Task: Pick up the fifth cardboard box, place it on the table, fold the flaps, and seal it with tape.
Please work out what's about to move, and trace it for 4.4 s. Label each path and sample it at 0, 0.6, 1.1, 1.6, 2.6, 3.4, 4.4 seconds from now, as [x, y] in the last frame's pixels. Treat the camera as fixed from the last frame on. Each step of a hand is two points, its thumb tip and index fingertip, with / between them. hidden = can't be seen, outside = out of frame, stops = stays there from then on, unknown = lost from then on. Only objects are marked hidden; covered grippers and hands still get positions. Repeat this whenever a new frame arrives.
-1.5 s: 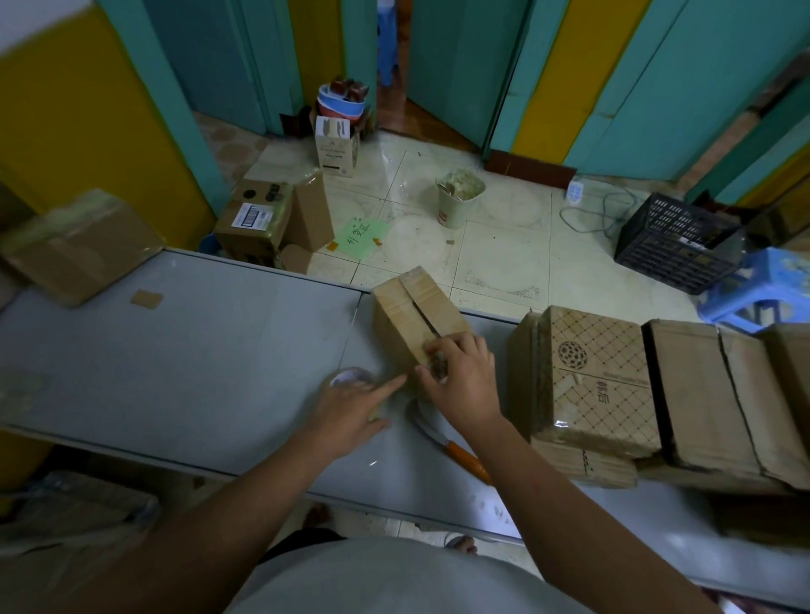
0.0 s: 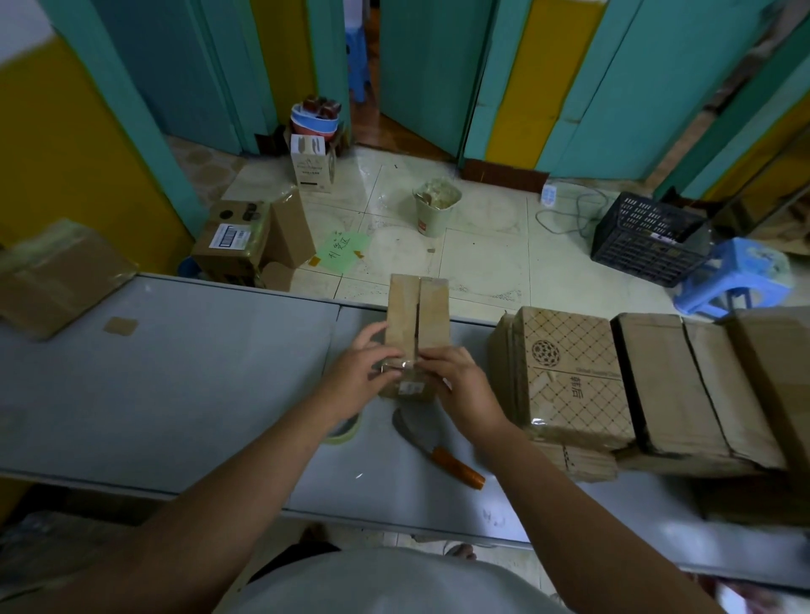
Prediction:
small cardboard box: [416, 335] [414, 335] [413, 336] [414, 340] [413, 338] [415, 327] [479, 342]
left hand: [396, 377]/[404, 355] [385, 373]/[388, 369] [377, 373]/[383, 372] [368, 371]/[378, 371] [389, 338]/[382, 338] [365, 346]/[372, 332] [449, 357]/[451, 338]
right hand: [431, 377]/[421, 361] [436, 377]/[446, 367] [441, 383]/[440, 371] [446, 387]/[437, 356] [428, 385]/[426, 365] [432, 351]/[447, 337] [447, 379]/[484, 336]

